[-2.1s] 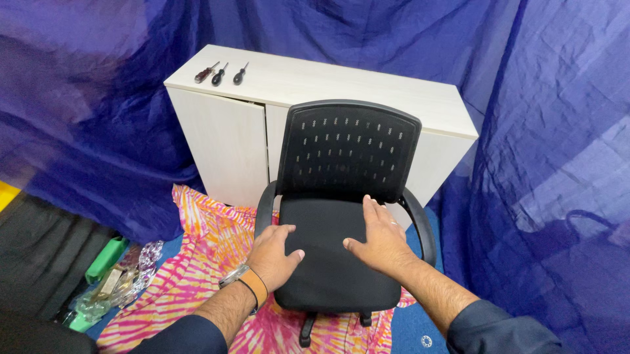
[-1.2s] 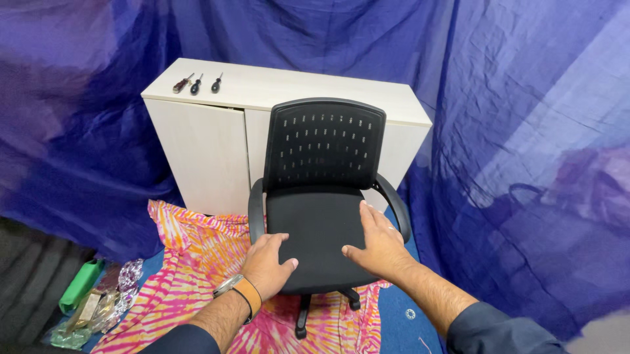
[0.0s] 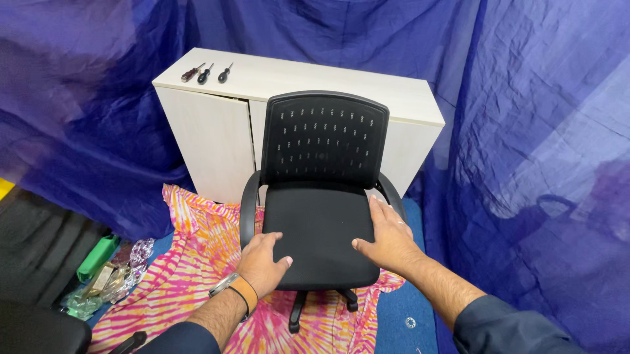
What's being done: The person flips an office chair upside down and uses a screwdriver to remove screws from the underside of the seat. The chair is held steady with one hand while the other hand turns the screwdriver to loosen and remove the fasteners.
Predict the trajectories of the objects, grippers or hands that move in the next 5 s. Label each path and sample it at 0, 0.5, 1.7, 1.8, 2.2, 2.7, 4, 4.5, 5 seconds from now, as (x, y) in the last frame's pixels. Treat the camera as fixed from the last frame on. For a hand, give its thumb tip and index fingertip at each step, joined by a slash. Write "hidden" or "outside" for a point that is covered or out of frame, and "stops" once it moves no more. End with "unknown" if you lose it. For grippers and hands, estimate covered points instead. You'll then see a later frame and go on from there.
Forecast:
left hand: (288, 259)/(278, 234) (289, 260)/(278, 234) (292, 266)/(288, 237) (289, 267)/(286, 240) (284, 273)/(284, 244) (281, 264)/(279, 237) (272, 207)/(264, 191) (259, 219)/(247, 203) (249, 244)/(240, 235)
right hand: (356, 244)/(376, 196) (348, 244)/(364, 195) (350, 268)/(379, 220) (349, 270)/(378, 222) (342, 279)/(377, 231) (336, 263)/(365, 216) (337, 168)/(353, 134) (318, 128)/(320, 96) (306, 108)/(305, 99)

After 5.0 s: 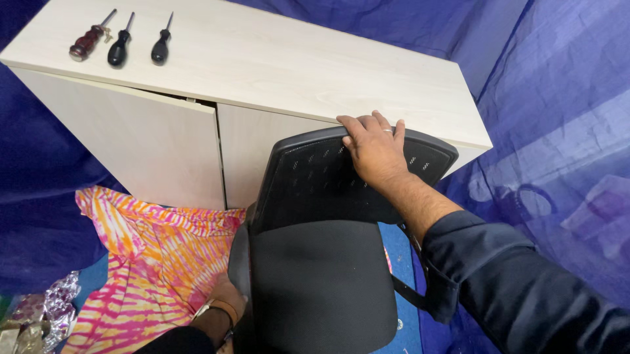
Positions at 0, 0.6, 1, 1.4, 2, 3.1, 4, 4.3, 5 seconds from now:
black office chair: (325, 226) (327, 227) (327, 235) (325, 251) (331, 266) (382, 310) (391, 335) (393, 329) outside
left hand: (243, 297)/(226, 280) (254, 314)/(235, 303) (273, 338)/(250, 325) outside (280, 351)/(279, 346) outside outside outside outside/(329, 324)
right hand: (346, 139)/(342, 118) (337, 134)/(335, 118) (331, 150)/(329, 118) (326, 185)/(322, 146) (309, 241)/(324, 181) outside/(384, 344) outside outside outside

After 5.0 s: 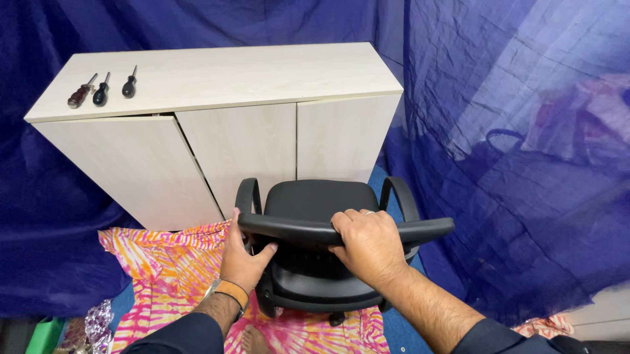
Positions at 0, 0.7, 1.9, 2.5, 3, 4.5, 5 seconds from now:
black office chair: (323, 239) (318, 240) (323, 243) (324, 242) (310, 246) (291, 258) (267, 224)
left hand: (272, 246)/(235, 211) (255, 264)/(238, 254) (253, 263)/(256, 247) (254, 262)/(251, 252) (240, 268)/(237, 264) (208, 280)/(207, 282) (194, 258)/(199, 260)
right hand: (333, 250)/(342, 233) (331, 249)/(341, 236) (432, 264)/(427, 259) (416, 247)/(407, 246) (399, 241)/(392, 241) (378, 258)/(374, 253) (332, 202)/(332, 205)

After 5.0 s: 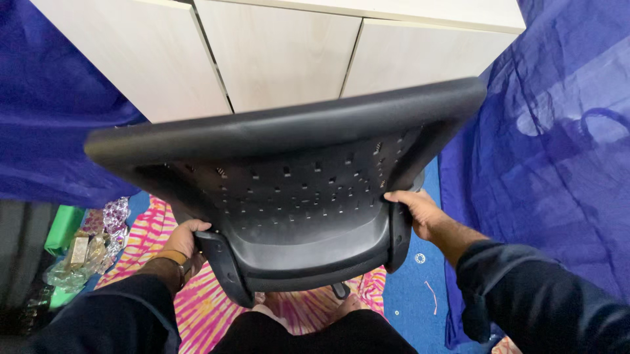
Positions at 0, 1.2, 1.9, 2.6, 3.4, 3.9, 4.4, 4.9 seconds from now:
black office chair: (298, 202) (300, 142) (287, 139) (290, 141) (291, 136) (317, 142) (303, 130) (305, 132)
left hand: (206, 224)/(211, 225) (215, 122)/(204, 147) (202, 123)/(184, 148) (207, 123)/(191, 152) (207, 137)/(199, 167) (234, 151)/(218, 157) (234, 143)/(231, 161) (234, 147)/(222, 151)
right hand: (388, 195)/(385, 194) (382, 145)/(382, 164) (368, 144)/(369, 161) (367, 146)/(368, 164) (360, 130)/(392, 117) (163, 26)/outside outside outside

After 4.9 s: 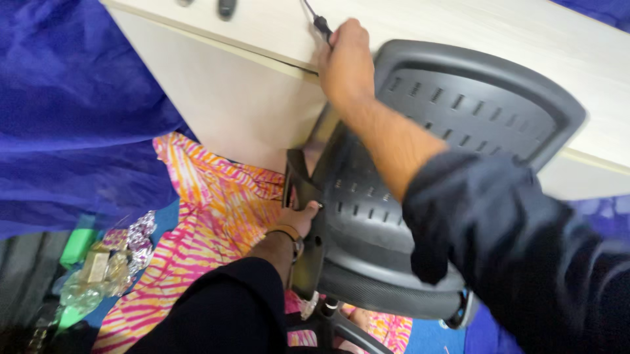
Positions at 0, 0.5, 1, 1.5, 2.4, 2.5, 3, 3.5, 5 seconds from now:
black-handled screwdriver: (321, 25) (383, 259) (347, 245) (333, 241) (322, 238) (322, 234) (327, 226) (327, 224) (337, 224)
left hand: (317, 202)/(297, 196) (304, 192)/(290, 203) (308, 194)/(288, 206) (310, 203)/(292, 208) (309, 204)/(298, 208) (311, 203)/(303, 206) (308, 204)/(286, 208) (309, 203)/(286, 210) (310, 201)/(295, 209)
right hand: (329, 43)/(341, 32) (381, 271)/(390, 254) (351, 252)/(354, 250) (329, 252)/(339, 248) (314, 257)/(335, 253) (321, 236)/(340, 244) (329, 233)/(343, 234) (341, 247)/(345, 229) (328, 222)/(328, 229)

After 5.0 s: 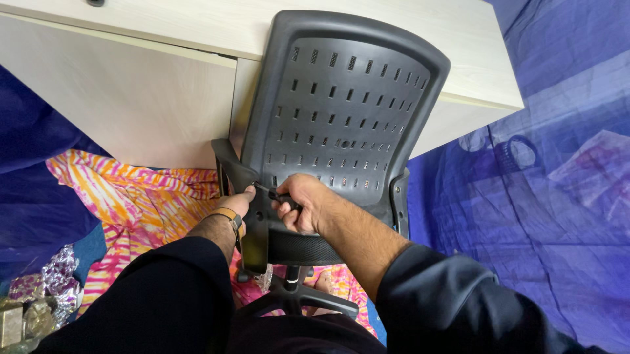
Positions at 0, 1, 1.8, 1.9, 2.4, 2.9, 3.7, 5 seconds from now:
black-handled screwdriver: (280, 197) (261, 193) (263, 197) (261, 198) (271, 213) (270, 202) (268, 197) (266, 194)
right hand: (271, 199)/(272, 205) (279, 220)/(279, 203) (282, 224)/(282, 206) (286, 235)/(281, 213) (250, 192)/(249, 199) (288, 230)/(292, 233) (287, 221)/(287, 212) (282, 227)/(283, 206)

